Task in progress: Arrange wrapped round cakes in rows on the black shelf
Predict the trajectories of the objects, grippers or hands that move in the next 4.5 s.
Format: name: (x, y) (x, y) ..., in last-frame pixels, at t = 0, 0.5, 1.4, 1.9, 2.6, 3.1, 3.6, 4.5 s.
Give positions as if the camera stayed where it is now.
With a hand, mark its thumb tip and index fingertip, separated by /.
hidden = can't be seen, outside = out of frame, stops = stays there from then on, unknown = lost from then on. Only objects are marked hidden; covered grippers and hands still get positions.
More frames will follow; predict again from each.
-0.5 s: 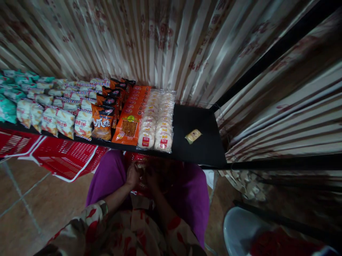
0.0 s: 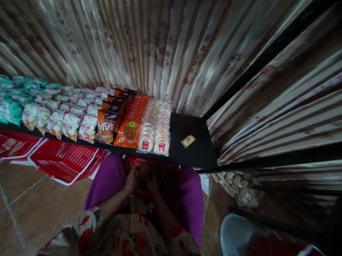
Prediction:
wrapped round white cake with red label: hidden (147, 170) (156, 172) (160, 172) (165, 173) (170, 170) (176, 162) (185, 145)
right hand: (144, 176)/(148, 169) (148, 175)/(156, 168) (163, 176)/(158, 173) (167, 180)/(163, 173) (172, 174)/(170, 179) (177, 169)/(173, 174) (184, 163)/(178, 162) (191, 147)/(189, 144)

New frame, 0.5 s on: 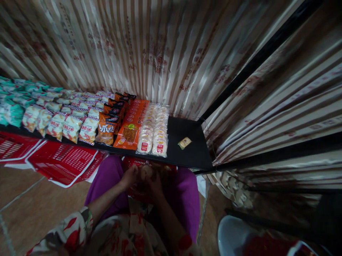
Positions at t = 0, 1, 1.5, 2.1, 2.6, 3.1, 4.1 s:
wrapped round white cake with red label: (146, 171) (155, 172) (158, 171) (164, 172) (168, 169) (174, 162) (182, 146)
left hand: (137, 170)/(137, 173) (149, 171)/(150, 171) (150, 168)/(152, 168) (160, 162)/(157, 163) (164, 167)/(161, 169) (168, 159)/(167, 162) (174, 146)/(176, 144)
right hand: (147, 176)/(155, 169) (162, 176)/(157, 173) (166, 178)/(161, 172) (170, 172)/(168, 178) (175, 168)/(171, 173) (181, 162)/(176, 162) (187, 147)/(186, 145)

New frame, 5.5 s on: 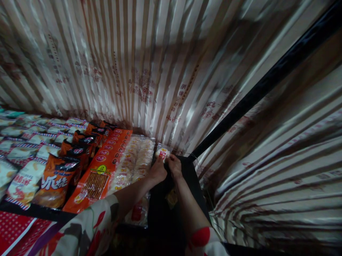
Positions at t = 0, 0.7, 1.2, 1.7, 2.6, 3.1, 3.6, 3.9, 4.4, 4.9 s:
right hand: (167, 157)/(166, 155) (165, 153)/(164, 151) (164, 152)/(165, 152) (163, 152)/(164, 152) (167, 160)/(168, 157) (166, 173)/(164, 168) (155, 203)/(153, 194) (147, 218)/(149, 207) (145, 219)/(146, 209) (144, 219)/(146, 211)

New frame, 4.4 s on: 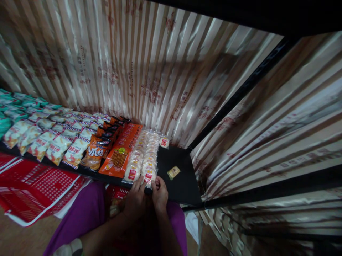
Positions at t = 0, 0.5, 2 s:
wrapped round white cake with red label: (149, 176) (148, 179) (158, 174)
left hand: (142, 193)/(146, 182) (142, 196)/(147, 186) (149, 186)/(153, 173)
right hand: (154, 181)/(155, 177) (154, 182)/(154, 179) (163, 178)/(164, 176)

